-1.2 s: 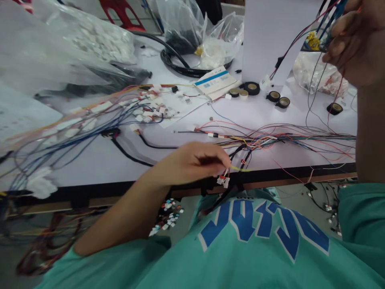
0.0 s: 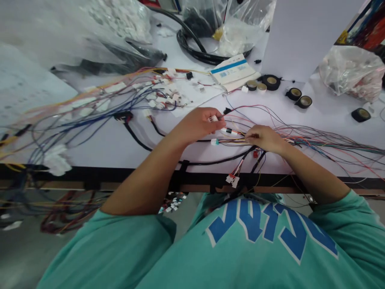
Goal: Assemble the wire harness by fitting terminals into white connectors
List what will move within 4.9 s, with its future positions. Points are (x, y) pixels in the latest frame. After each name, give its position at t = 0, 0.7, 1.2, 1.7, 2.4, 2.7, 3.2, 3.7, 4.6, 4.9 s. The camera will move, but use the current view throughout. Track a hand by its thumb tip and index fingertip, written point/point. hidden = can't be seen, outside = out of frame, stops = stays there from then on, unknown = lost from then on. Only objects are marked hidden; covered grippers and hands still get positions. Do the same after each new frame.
left hand: (226, 124)/(223, 125) (220, 145)/(215, 144) (222, 135)/(224, 135) (230, 139)/(221, 145) (230, 138)/(224, 147) (233, 138)/(225, 148) (236, 137)/(230, 128) (232, 133)/(233, 139) stops
right hand: (246, 140)/(243, 141) (253, 138)/(255, 142) (266, 146)/(253, 157) (252, 141)/(239, 147) (237, 132)/(238, 136) (237, 131)/(239, 132) (236, 125)/(238, 131) (233, 134)/(233, 134) (240, 138)/(240, 139) (239, 137)/(240, 136)

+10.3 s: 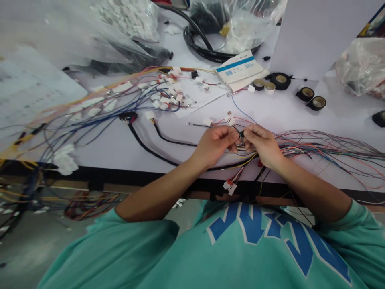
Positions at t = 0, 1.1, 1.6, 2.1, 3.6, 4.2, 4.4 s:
left hand: (242, 135)/(237, 141) (103, 183)/(84, 202) (91, 184)/(93, 186) (66, 171)/(65, 177) (232, 123)/(227, 125) (235, 132)/(229, 131) (233, 133)/(226, 130)
right hand: (240, 128)/(244, 137) (246, 128)/(251, 130) (241, 131)/(248, 135) (241, 132)/(240, 130) (242, 134)/(236, 139) (226, 145)/(227, 136) (230, 145)/(236, 149)

